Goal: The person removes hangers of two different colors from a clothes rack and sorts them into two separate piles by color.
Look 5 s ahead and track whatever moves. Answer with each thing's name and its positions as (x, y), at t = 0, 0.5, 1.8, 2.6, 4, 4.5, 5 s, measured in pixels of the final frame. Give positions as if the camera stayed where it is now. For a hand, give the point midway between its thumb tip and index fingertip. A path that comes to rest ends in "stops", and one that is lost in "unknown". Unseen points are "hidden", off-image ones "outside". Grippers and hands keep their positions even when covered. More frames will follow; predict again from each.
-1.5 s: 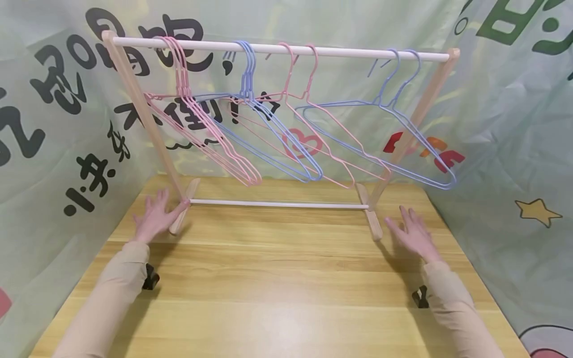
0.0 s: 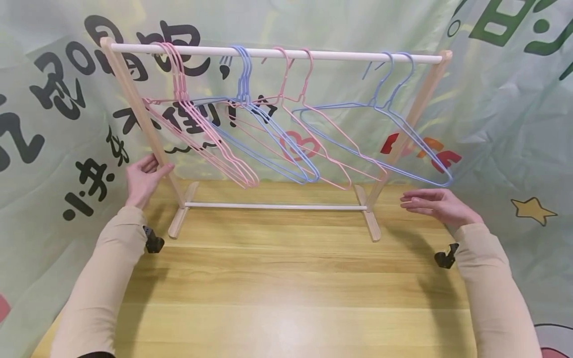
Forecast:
blue wire hanger: (387, 110) (387, 110) (387, 111) (404, 103) (414, 121) (427, 138) (453, 157)
right hand: (416, 199) (440, 176) (438, 160) (441, 161) (441, 186) (445, 204) (452, 221)

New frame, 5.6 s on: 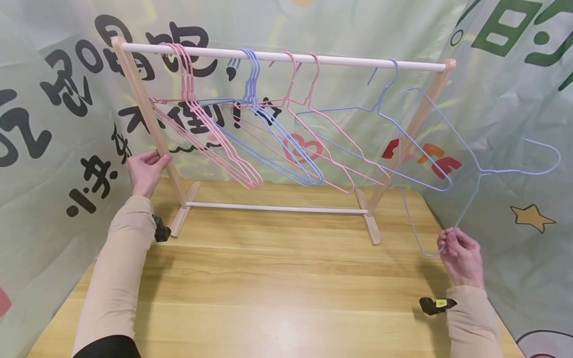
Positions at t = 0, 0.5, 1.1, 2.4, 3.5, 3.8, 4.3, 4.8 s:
blue wire hanger: (480, 173) (495, 179) (496, 183) (431, 211) (420, 233) stops
right hand: (458, 233) (460, 239) (465, 242) (450, 264) (444, 223) (450, 178) (434, 181) (434, 185)

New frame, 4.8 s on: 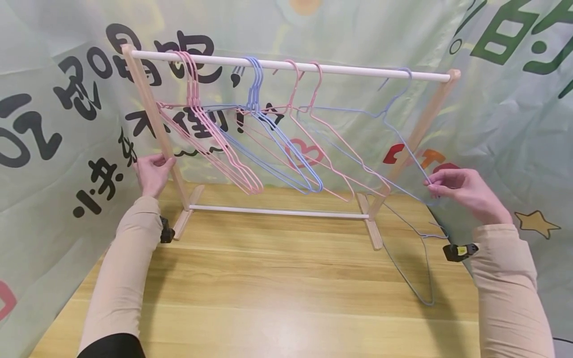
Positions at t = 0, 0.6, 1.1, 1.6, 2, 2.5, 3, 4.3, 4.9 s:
blue wire hanger: (381, 117) (390, 115) (396, 111) (405, 103) (410, 101) (410, 124) (442, 155) (485, 193) (453, 201)
right hand: (434, 190) (432, 192) (430, 194) (427, 189) (427, 191) (428, 208) (438, 234) (457, 266) (452, 274)

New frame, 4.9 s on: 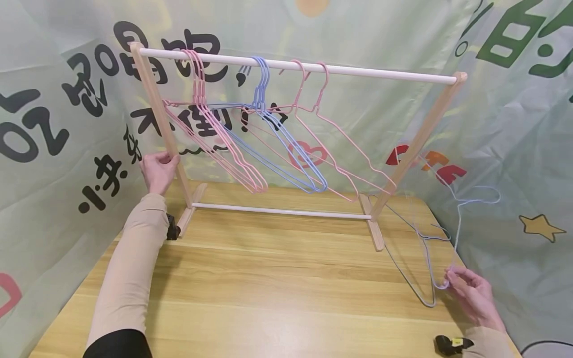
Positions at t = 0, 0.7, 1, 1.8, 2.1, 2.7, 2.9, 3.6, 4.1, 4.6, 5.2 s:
blue wire hanger: (457, 203) (435, 218) (432, 223) (421, 234) stops
pink wire hanger: (316, 112) (316, 112) (316, 112) (316, 112) (316, 112) (314, 113) (314, 113) (316, 114) (316, 113) (329, 113) (343, 113)
right hand: (455, 275) (451, 287) (450, 291) (422, 246) (404, 201) (374, 172) (372, 172) (369, 174) (369, 174) (377, 177) (386, 180)

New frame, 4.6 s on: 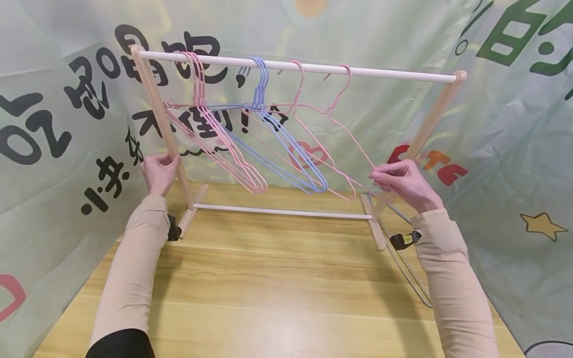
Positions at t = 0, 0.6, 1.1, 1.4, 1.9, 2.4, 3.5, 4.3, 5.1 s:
pink wire hanger: (329, 113) (343, 113) (356, 110) (360, 107) (361, 110) (356, 134) (318, 206) (300, 233) (275, 245)
right hand: (377, 177) (386, 180) (391, 179) (392, 177) (393, 180) (391, 200) (369, 252) (358, 272) (333, 279)

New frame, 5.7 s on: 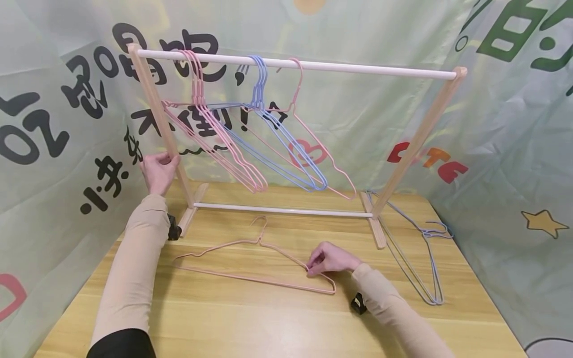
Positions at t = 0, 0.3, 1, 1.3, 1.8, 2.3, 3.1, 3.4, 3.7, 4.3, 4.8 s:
pink wire hanger: (292, 110) (292, 110) (292, 110) (292, 110) (292, 110) (293, 111) (294, 112) (296, 111) (298, 111) (306, 109) (311, 109)
right hand: (313, 275) (311, 274) (337, 233) (343, 195) (343, 167) (340, 167) (340, 169) (342, 169) (342, 170) (345, 172) (346, 175)

